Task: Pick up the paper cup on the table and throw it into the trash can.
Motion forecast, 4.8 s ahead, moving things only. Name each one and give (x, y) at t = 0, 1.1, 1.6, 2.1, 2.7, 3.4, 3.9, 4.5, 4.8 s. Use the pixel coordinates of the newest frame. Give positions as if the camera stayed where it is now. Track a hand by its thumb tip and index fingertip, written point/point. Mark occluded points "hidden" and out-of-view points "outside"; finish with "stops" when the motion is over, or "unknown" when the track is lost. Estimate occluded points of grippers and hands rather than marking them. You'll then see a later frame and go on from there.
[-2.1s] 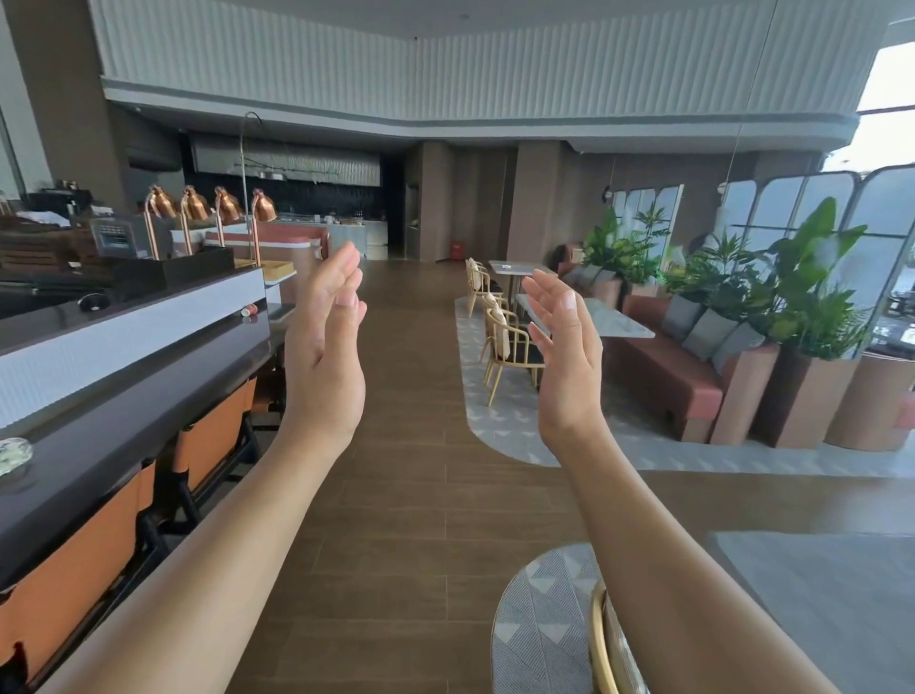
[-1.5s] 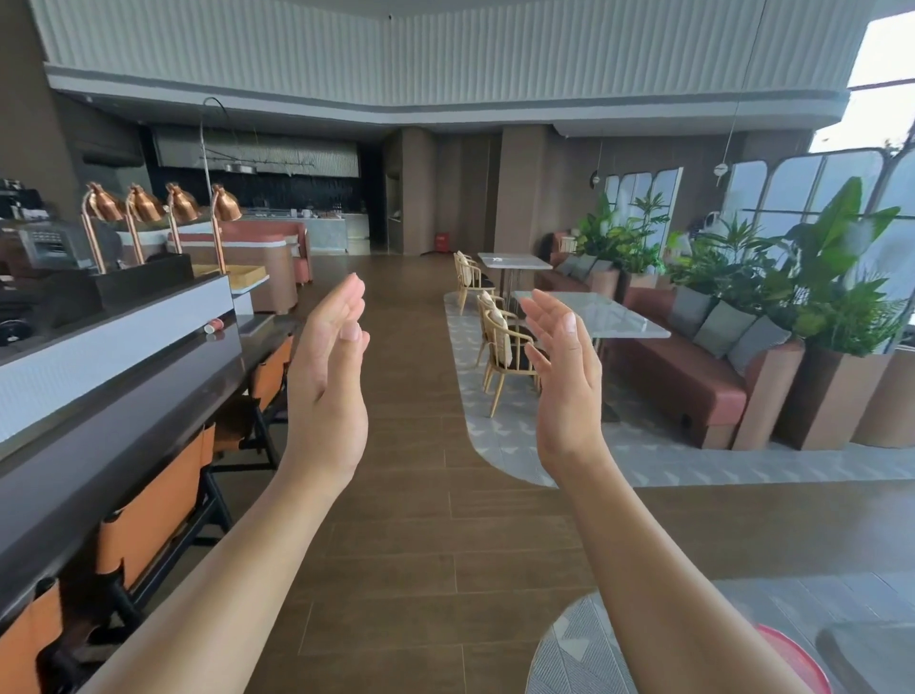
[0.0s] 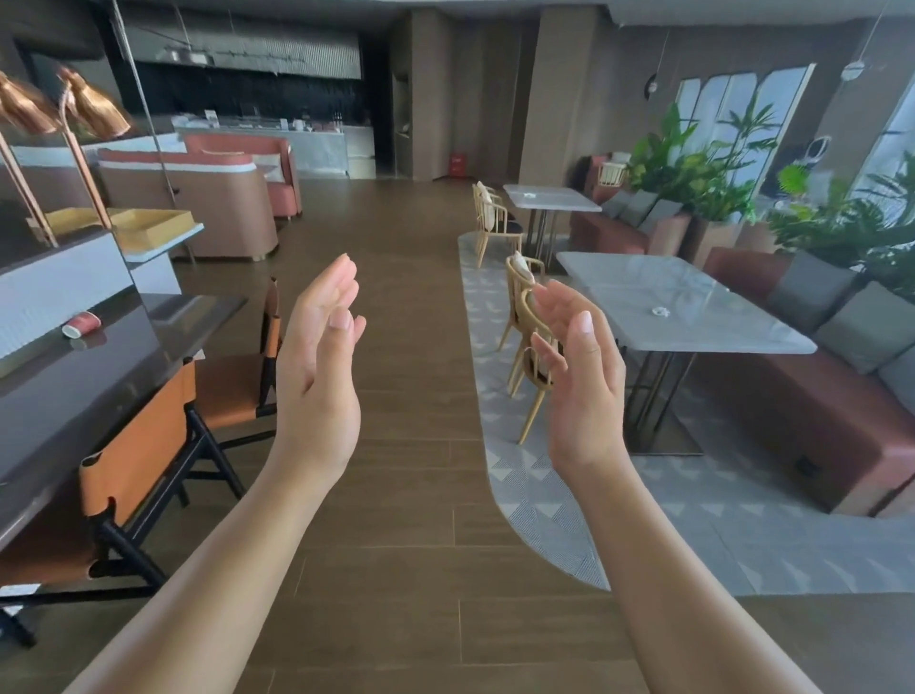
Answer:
left hand: (340, 304)/(347, 254) (405, 183)/(407, 174) (394, 167)/(396, 160) (405, 158)/(405, 153) (392, 150)/(393, 146) (380, 141)/(380, 138) (374, 134)/(373, 132) (355, 127)/(355, 125) (351, 129)/(350, 127)
right hand: (577, 306)/(540, 280) (475, 185)/(466, 179) (444, 170)/(437, 166) (445, 155)/(439, 155) (423, 146)/(418, 145) (404, 139)/(400, 138) (397, 131)/(393, 129) (375, 126)/(372, 125) (370, 128)/(366, 126)

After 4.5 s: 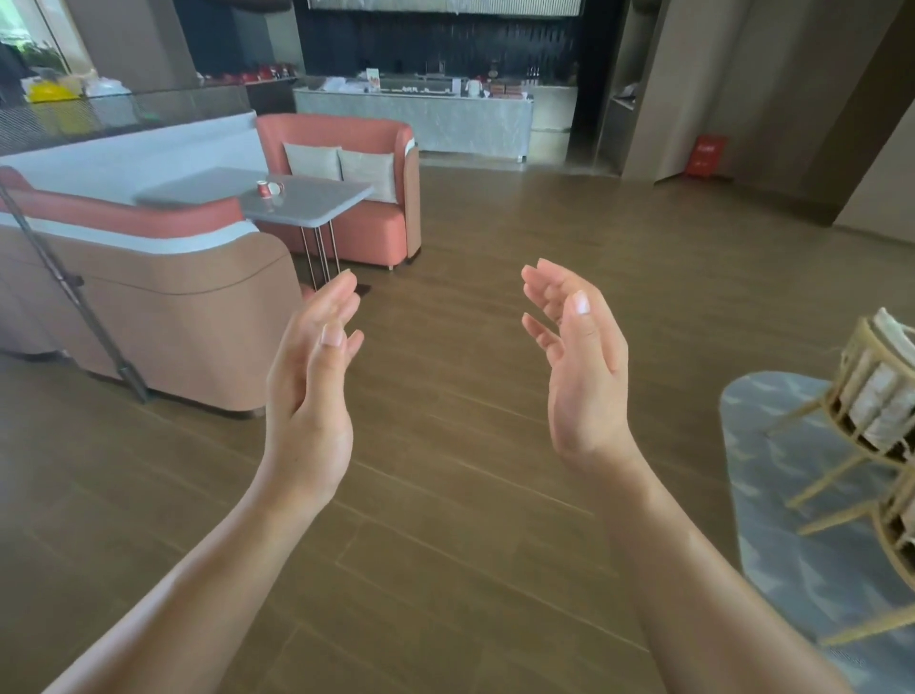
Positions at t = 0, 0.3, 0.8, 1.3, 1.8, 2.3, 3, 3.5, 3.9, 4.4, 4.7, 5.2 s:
left hand: (330, 321)/(348, 276) (389, 233)/(396, 209) (421, 157)/(424, 143) (397, 132)/(397, 123) (372, 116)/(370, 112) (349, 103)/(346, 97) (297, 98)/(294, 92) (278, 108)/(276, 101) (264, 121)/(258, 119) (264, 145)/(257, 148) (265, 152)/(258, 159) (267, 153)/(259, 159)
right hand: (576, 288)/(537, 261) (535, 218)/(513, 203) (508, 133)/(491, 131) (459, 114)/(448, 113) (416, 105)/(406, 106) (385, 88)/(376, 85) (324, 87)/(316, 87) (297, 97)/(289, 100) (277, 113)/(270, 117) (277, 177)/(269, 173) (283, 190)/(272, 187) (284, 190)/(276, 189)

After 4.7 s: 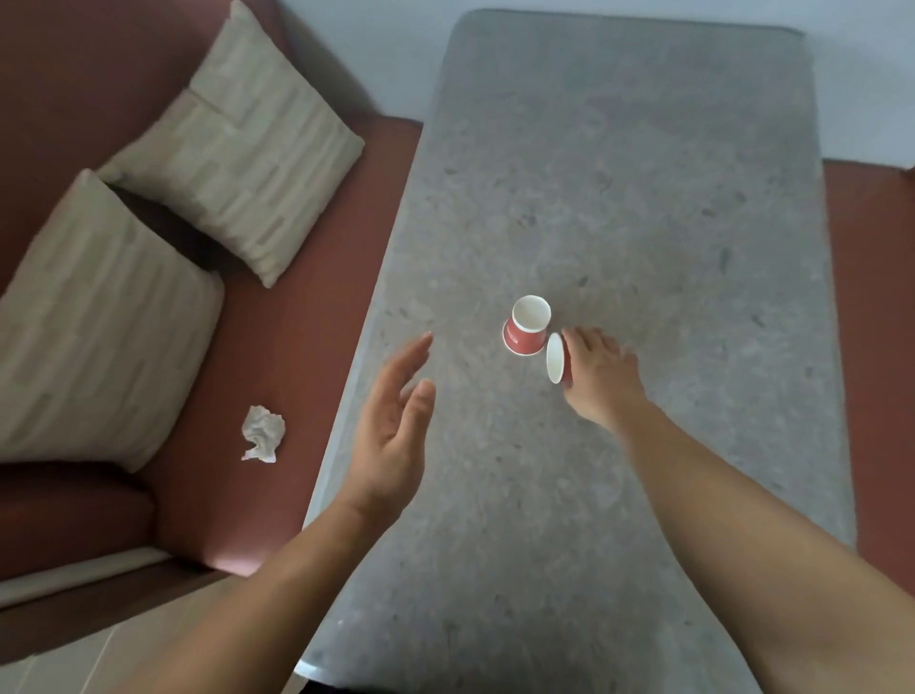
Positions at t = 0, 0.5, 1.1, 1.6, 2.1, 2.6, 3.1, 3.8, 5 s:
red paper cup: (565, 359) (500, 397) (190, 547) outside outside outside outside outside outside
left hand: (430, 378)/(431, 337) (360, 425)/(364, 375) outside unknown
right hand: (568, 384)/(570, 334) (487, 432)/(505, 387) (56, 677)/(103, 591) unknown

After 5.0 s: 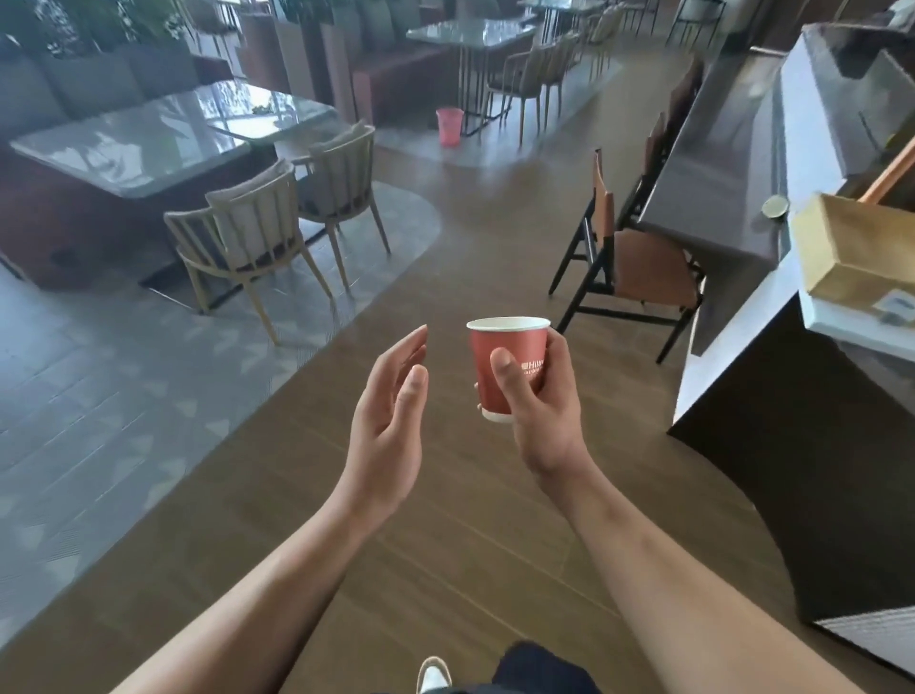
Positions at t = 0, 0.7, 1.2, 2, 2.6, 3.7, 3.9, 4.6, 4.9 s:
red paper cup: (508, 366) (496, 138) (495, 96) (500, 49) (504, 23) outside outside outside outside
left hand: (418, 366)/(426, 331) (461, 147)/(457, 145) (466, 103)/(463, 105) (485, 50)/(485, 49) (490, 28)/(490, 28) outside outside outside outside
right hand: (497, 347)/(517, 331) (496, 141)/(488, 162) (500, 101)/(494, 118) (506, 58)/(496, 72) (509, 29)/(499, 43) outside/(489, 11) outside/(488, 9) outside/(467, 7) (469, 3)/(463, 15)

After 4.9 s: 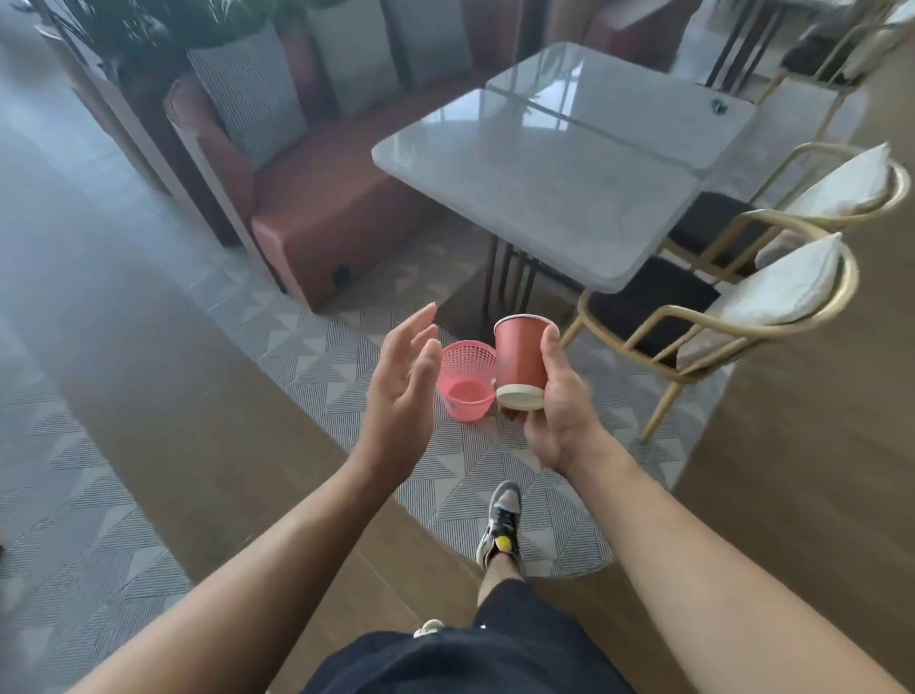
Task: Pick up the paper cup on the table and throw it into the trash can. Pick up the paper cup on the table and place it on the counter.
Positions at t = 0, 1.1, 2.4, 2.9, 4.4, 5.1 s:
red paper cup: (523, 362) (503, 256) (478, 346) (459, 323) hidden hidden
left hand: (432, 338)/(436, 305) (461, 225)/(456, 219) (452, 333)/(449, 329) (445, 321)/(442, 316) (200, 275)/(176, 264) unknown
right hand: (548, 329)/(510, 351) (507, 257)/(505, 279) (483, 347)/(489, 357) (490, 328)/(489, 332) (270, 210)/(251, 223) unknown

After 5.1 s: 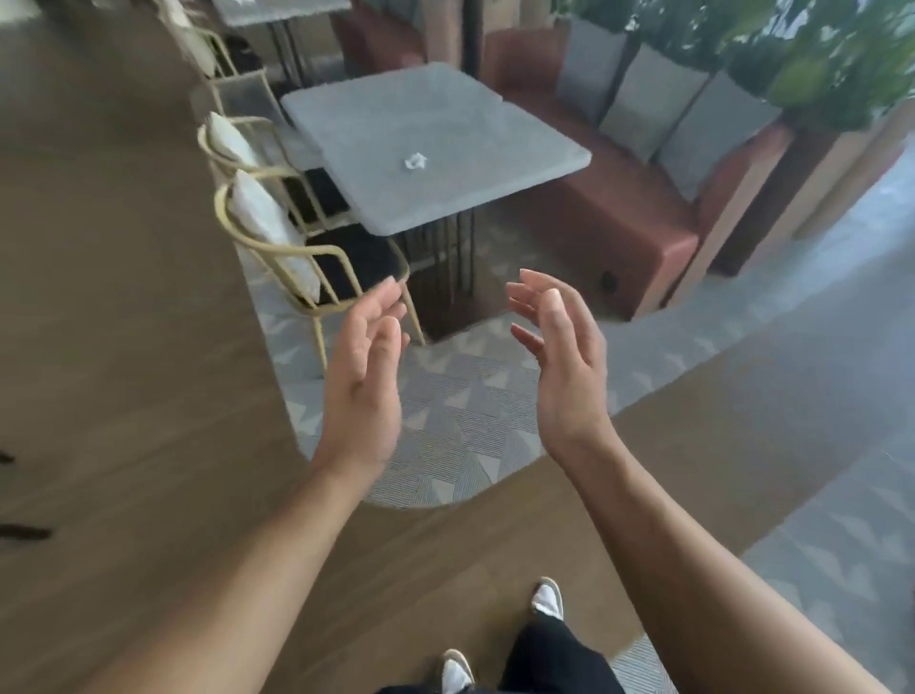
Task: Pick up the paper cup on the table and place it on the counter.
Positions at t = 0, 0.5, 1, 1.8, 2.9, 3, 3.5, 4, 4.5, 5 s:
left hand: (389, 311)/(394, 280) (106, 224)/(112, 212) outside outside outside outside outside outside outside outside
right hand: (547, 290)/(517, 276) (233, 169)/(209, 175) (66, 105)/(54, 120) outside outside outside outside outside outside outside

